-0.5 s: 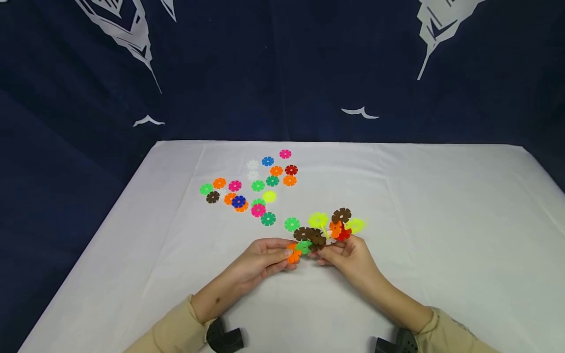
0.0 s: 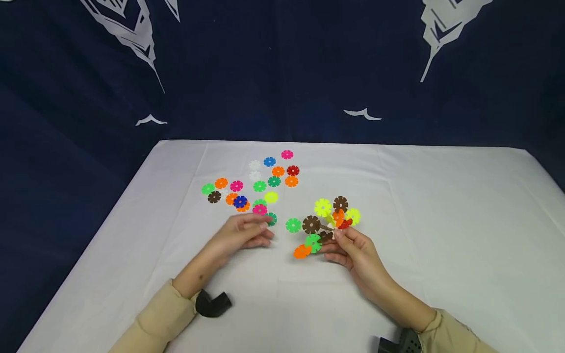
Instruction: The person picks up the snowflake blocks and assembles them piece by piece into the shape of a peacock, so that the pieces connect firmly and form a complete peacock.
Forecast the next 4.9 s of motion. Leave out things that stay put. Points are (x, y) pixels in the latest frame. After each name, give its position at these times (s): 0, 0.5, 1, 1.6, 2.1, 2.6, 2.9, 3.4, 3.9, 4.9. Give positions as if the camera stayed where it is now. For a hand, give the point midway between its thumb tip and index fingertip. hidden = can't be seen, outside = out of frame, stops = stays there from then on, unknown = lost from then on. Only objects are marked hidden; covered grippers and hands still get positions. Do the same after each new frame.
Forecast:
pink snowflake block: (260, 210) (261, 207) (290, 237) (296, 245) (298, 244) (293, 250) (292, 244) (292, 244) (292, 245) (299, 244)
light green snowflake block: (260, 203) (260, 203) (260, 203) (260, 203) (260, 203) (260, 203) (260, 203) (268, 216) (266, 221) (291, 238)
left hand: (276, 224) (267, 213) (296, 236) (304, 240) (301, 235) (269, 210) (277, 215) (278, 212) (275, 217) (299, 224)

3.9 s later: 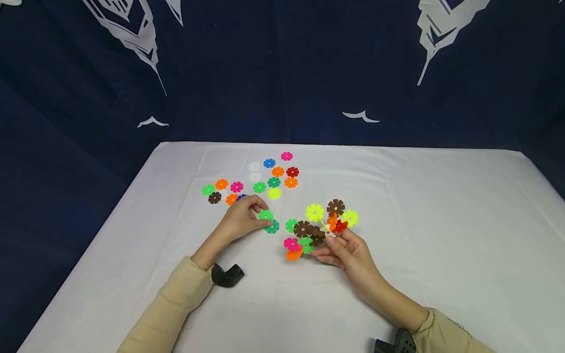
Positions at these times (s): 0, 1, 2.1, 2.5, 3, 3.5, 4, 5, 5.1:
orange snowflake block: (294, 255) (299, 253) (299, 253) (300, 256) (303, 258) (299, 253) stops
pink snowflake block: (291, 244) (299, 243) (298, 246) (298, 250) (301, 252) (298, 249) (296, 240) stops
light green snowflake block: (266, 216) (290, 228) (290, 228) (291, 232) (294, 236) (295, 231) (292, 225) stops
dark blue snowflake block: (242, 197) (242, 197) (242, 197) (242, 197) (242, 197) (242, 197) (244, 200) (283, 219) (280, 219)
left hand: (275, 217) (298, 224) (299, 225) (299, 229) (300, 235) (301, 226) (248, 196) (288, 216) (286, 214)

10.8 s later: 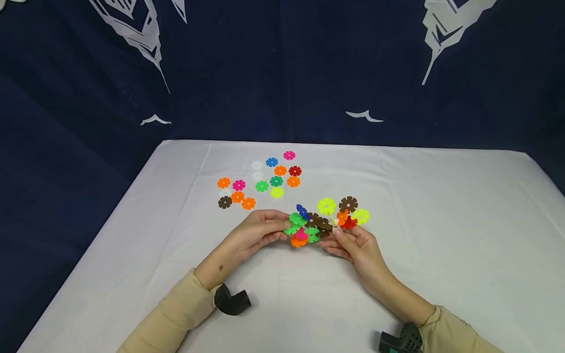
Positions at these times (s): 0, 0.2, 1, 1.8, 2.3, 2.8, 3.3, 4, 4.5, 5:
multicolored snowflake block assembly: (328, 221) (328, 221) (325, 223) (322, 226) (325, 224) (325, 223) (325, 223) (313, 235) stops
orange snowflake block: (299, 242) (299, 242) (297, 246) (295, 246) (301, 247) (307, 244) (301, 245) (300, 264) (295, 255) (295, 258)
pink snowflake block: (301, 234) (299, 235) (299, 238) (297, 242) (303, 240) (301, 238) (299, 236) (295, 255) (293, 248) (293, 248)
light green snowflake block: (298, 220) (297, 219) (296, 218) (291, 222) (294, 222) (296, 222) (296, 223) (288, 244) (288, 238) (291, 231)
dark blue snowflake block: (303, 212) (302, 212) (302, 211) (298, 216) (299, 215) (301, 215) (300, 215) (289, 235) (290, 231) (297, 224)
left hand: (296, 222) (295, 222) (298, 227) (296, 228) (306, 233) (311, 241) (295, 225) (288, 210) (302, 237) (307, 231)
right hand: (339, 233) (338, 233) (336, 236) (334, 238) (337, 235) (338, 234) (338, 234) (332, 244) (332, 245) (344, 247)

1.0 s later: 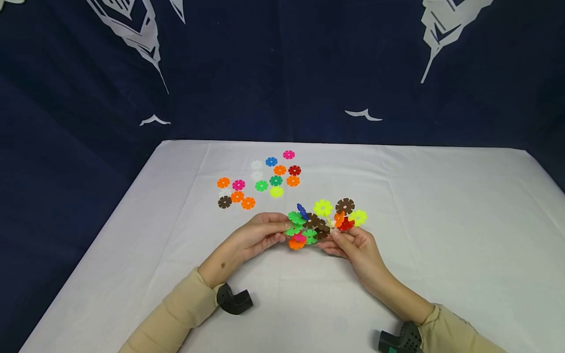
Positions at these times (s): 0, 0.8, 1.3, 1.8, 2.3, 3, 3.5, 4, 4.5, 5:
multicolored snowflake block assembly: (325, 223) (322, 225) (324, 223) (325, 222) (325, 222) (312, 234) (314, 233) (314, 234) (313, 238) (306, 265)
orange snowflake block: (297, 245) (295, 246) (301, 246) (307, 243) (301, 244) (300, 263) (295, 255) (295, 257) (286, 258) (270, 262)
pink snowflake block: (299, 237) (297, 241) (303, 239) (301, 237) (299, 235) (295, 254) (293, 247) (293, 248) (285, 248) hidden
light green snowflake block: (296, 218) (291, 221) (294, 222) (296, 222) (295, 222) (288, 243) (288, 237) (291, 231) (287, 230) (287, 240)
dark blue snowflake block: (302, 211) (298, 215) (299, 215) (300, 214) (300, 215) (289, 234) (290, 230) (296, 223) (291, 225) (295, 236)
light green snowflake block: (293, 228) (294, 231) (298, 231) (297, 235) (283, 231) hidden hidden hidden hidden (314, 222)
left hand: (298, 226) (296, 227) (305, 232) (311, 241) (295, 225) (288, 209) (302, 236) (307, 230) (306, 229) (303, 241)
right hand: (336, 235) (333, 238) (336, 234) (337, 233) (337, 233) (332, 243) (331, 244) (343, 246) (334, 222) (328, 221)

